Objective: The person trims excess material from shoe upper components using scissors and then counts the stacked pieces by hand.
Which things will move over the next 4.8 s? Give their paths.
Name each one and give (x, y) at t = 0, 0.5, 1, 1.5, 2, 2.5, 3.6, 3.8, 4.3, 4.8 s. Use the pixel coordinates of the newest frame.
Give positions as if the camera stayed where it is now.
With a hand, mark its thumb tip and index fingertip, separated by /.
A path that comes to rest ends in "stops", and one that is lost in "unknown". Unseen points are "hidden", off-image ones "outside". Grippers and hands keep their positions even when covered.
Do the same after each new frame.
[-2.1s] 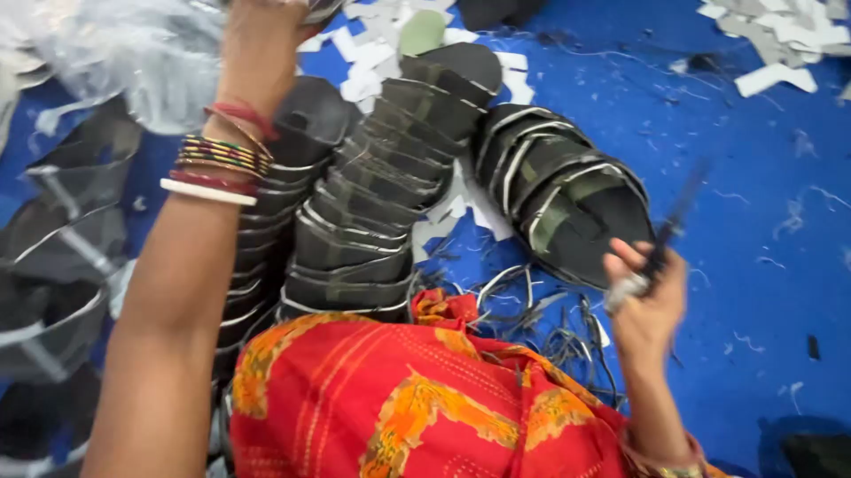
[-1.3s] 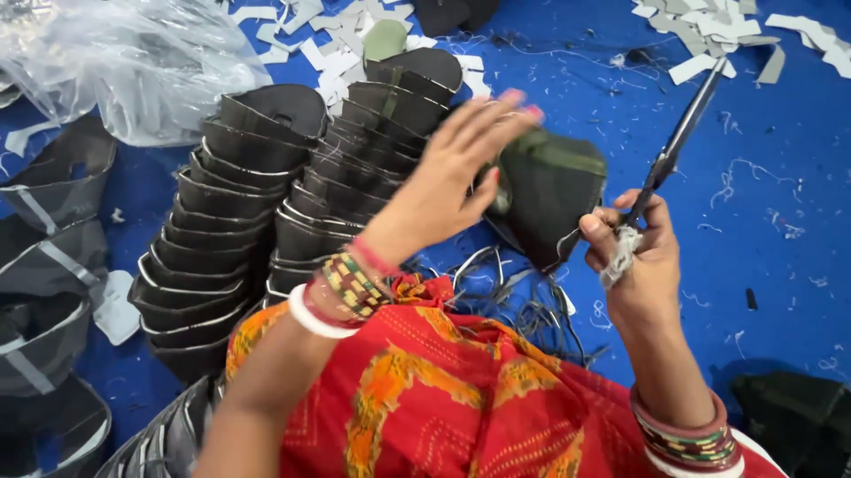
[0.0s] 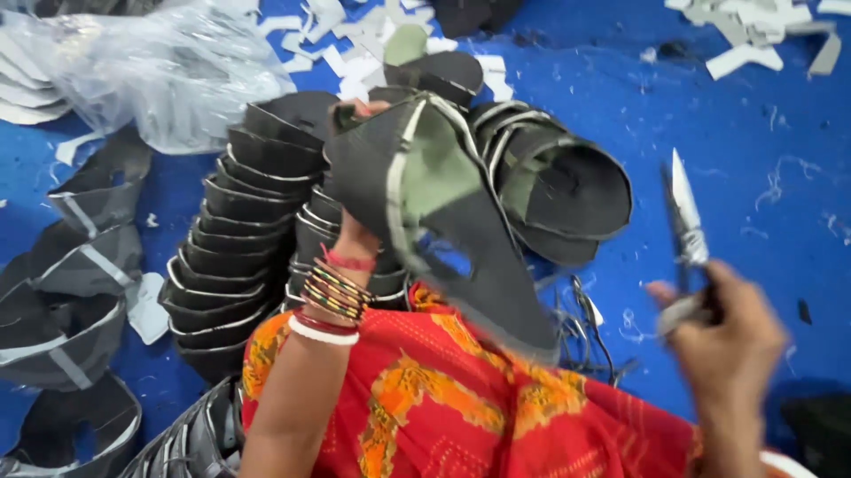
metal scissors with cloth-wrapped handle: (691, 250) (568, 270) (576, 274) (586, 270) (596, 269) (587, 281) (558, 286) (561, 286) (575, 284) (583, 280)
black shoe upper with green lining: (439, 219) (478, 265) (476, 283) (484, 306) (464, 311) (454, 310) (479, 304) (475, 309) (441, 313) (466, 314)
left hand: (398, 128)/(381, 113) (454, 150)/(462, 164) (465, 160)/(469, 162) (503, 189)/(505, 182) (515, 203)/(514, 204) (506, 200)/(515, 185) (488, 174)/(482, 170) (488, 177)/(486, 168) (477, 184)/(481, 172) (503, 191)/(498, 202)
right hand: (653, 291)/(705, 266) (561, 301)/(597, 274) (565, 302)/(587, 276) (567, 299)/(605, 272) (570, 296)/(610, 274) (557, 320)/(584, 300) (532, 326)/(575, 292) (540, 321)/(574, 298) (558, 313)/(594, 291) (564, 308)/(602, 285)

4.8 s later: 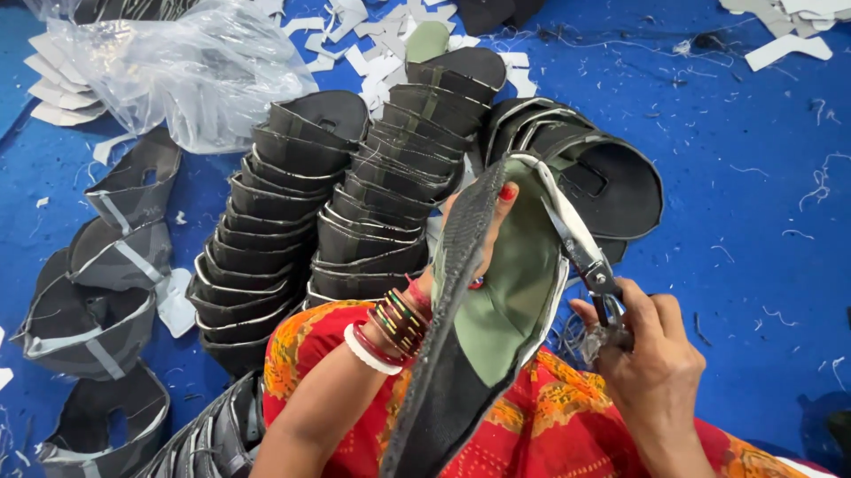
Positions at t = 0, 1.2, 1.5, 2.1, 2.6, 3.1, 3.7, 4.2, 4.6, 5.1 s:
metal scissors with cloth-wrapped handle: (598, 278) (664, 251) (680, 243) (669, 249) (782, 225) (761, 242) (640, 272) (596, 284) (605, 283) (603, 280)
black shoe upper with green lining: (476, 312) (447, 178) (498, 188) (481, 168) (641, 258) (628, 256) (402, 232) (415, 246) (429, 260) (446, 273)
left hand: (514, 188)/(510, 200) (561, 238)/(573, 266) (564, 295)/(578, 285) (557, 278)/(566, 286) (506, 232)/(489, 225) (493, 258)/(499, 184) (397, 158)/(446, 164) (408, 166)/(458, 162) (445, 180)/(486, 170) (478, 205)/(509, 204)
right hand: (579, 306)/(618, 283) (617, 301)/(637, 276) (615, 297)/(636, 263) (612, 298)/(636, 284) (662, 293)/(685, 255) (682, 277)/(702, 261) (611, 310)/(646, 274) (582, 312)/(605, 286) (596, 305)/(620, 284) (598, 300)/(625, 275)

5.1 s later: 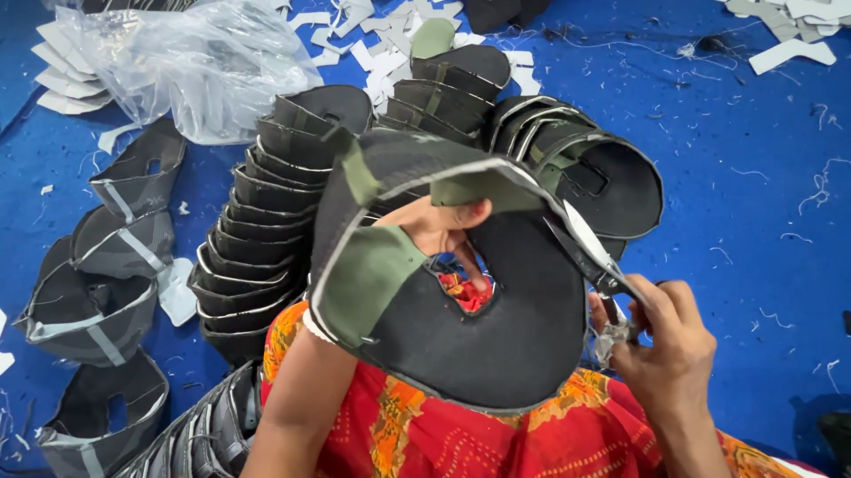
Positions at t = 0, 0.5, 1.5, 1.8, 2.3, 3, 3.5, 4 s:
metal scissors with cloth-wrapped handle: (605, 279) (621, 285) (663, 270) (673, 266) (658, 262) (728, 237) (648, 240) (643, 251)
black shoe upper with green lining: (449, 266) (456, 286) (587, 198) (350, 72) (323, 110) (343, 90) stops
black shoe upper with green lining: (601, 183) (601, 183) (601, 183) (601, 183) (601, 183) (679, 178) (578, 262) (543, 227)
left hand: (482, 201)/(513, 202) (501, 233)/(532, 233) (566, 227)/(575, 210) (493, 104)/(503, 82) (366, 128)/(337, 137) (576, 166)/(593, 114) (480, 149)/(479, 135) (489, 178)/(493, 98)
right hand: (599, 299)/(627, 274) (615, 305)/(638, 281) (739, 285)/(725, 281) (624, 283)/(645, 268) (607, 296)/(626, 280) (656, 264)/(724, 250) (626, 279)/(611, 272) (588, 299)/(602, 265)

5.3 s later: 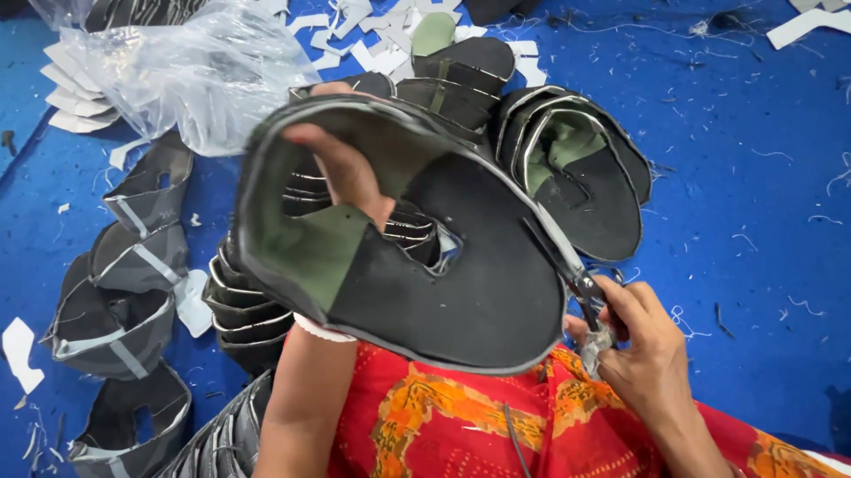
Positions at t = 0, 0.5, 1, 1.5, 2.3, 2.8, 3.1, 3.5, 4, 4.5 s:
metal scissors with cloth-wrapped handle: (585, 285) (593, 276) (598, 275) (604, 277) (612, 269) (603, 282) (601, 273) (602, 265) (601, 266) (602, 272)
black shoe upper with green lining: (406, 236) (439, 257) (447, 265) (468, 278) (498, 310) (484, 320) (489, 320) (476, 298) (473, 300) (483, 282)
left hand: (279, 143)/(330, 94) (357, 132)/(398, 108) (373, 136)/(421, 117) (419, 144)/(431, 128) (499, 171)/(509, 184) (479, 192)/(508, 192) (492, 194)/(508, 193) (483, 149)/(528, 141) (437, 160)/(473, 147) (453, 135)/(483, 134)
right hand: (566, 325)/(593, 281) (582, 302)/(605, 266) (590, 300)/(612, 261) (597, 294)/(621, 268) (612, 300)/(637, 252) (614, 304)/(626, 272) (606, 299)/(629, 255) (593, 290)/(618, 266) (591, 292)/(619, 256) (594, 292)/(620, 272)

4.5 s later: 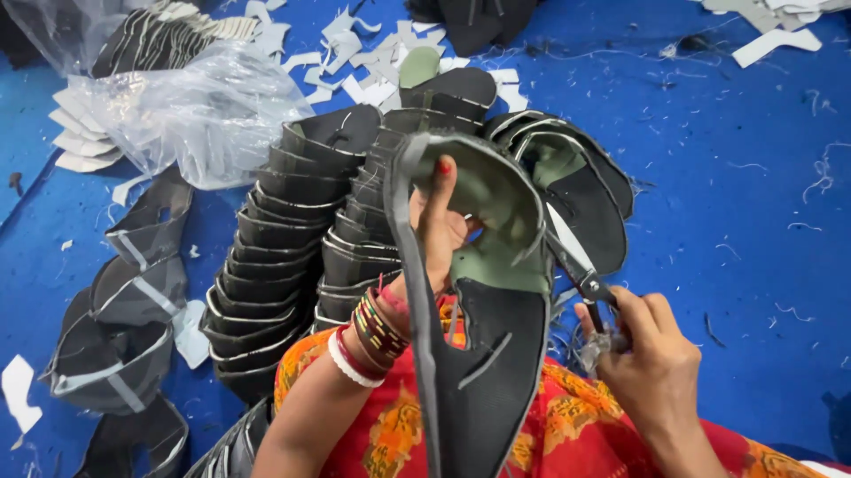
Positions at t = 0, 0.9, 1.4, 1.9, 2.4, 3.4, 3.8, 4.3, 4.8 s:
black shoe upper with green lining: (476, 299) (486, 310) (354, 165) (472, 310) (385, 258) (392, 207) (443, 263) (453, 240) (428, 252)
left hand: (442, 163)/(471, 161) (508, 192)/(515, 173) (486, 176)/(487, 180) (499, 200)/(485, 166) (464, 170)/(457, 147) (475, 184)/(464, 163) (509, 206)/(500, 183) (513, 202)/(498, 172) (496, 211)/(491, 190)
right hand: (585, 306)/(607, 286) (582, 304)/(614, 275) (561, 325)/(573, 303) (564, 313)/(595, 285) (556, 319)/(593, 286) (573, 305)/(607, 285) (588, 302)/(618, 280) (591, 306)/(622, 272) (593, 303)/(618, 281)

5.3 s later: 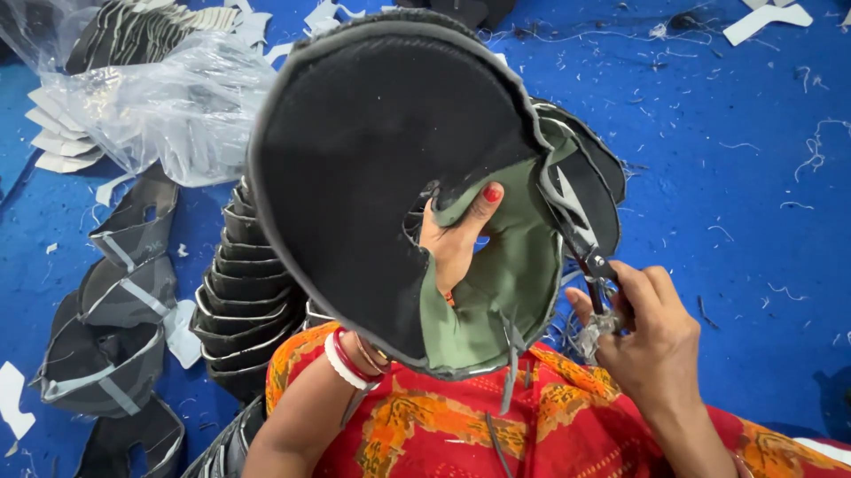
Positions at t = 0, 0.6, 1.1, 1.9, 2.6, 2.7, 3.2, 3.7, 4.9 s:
metal scissors with cloth-wrapped handle: (594, 263) (595, 269) (609, 264) (626, 258) (664, 240) (665, 237) (666, 235) (578, 279) (654, 234)
black shoe upper with green lining: (406, 199) (406, 205) (424, 210) (471, 224) (529, 225) (533, 222) (536, 227) (514, 195) (426, 220)
left hand: (494, 191)/(497, 192) (507, 219)/(524, 219) (524, 232)/(534, 218) (549, 260)/(563, 254) (569, 289)/(577, 272) (571, 286)/(582, 274) (572, 290)/(583, 279) (512, 229)/(518, 213) (382, 166)/(445, 198)
right hand: (570, 293)/(607, 262) (580, 296)/(607, 269) (590, 284)/(621, 267) (611, 275)/(650, 249) (645, 271)/(669, 246) (640, 265)/(666, 248) (643, 267)/(657, 253) (540, 311)/(567, 285) (591, 302)/(630, 241)

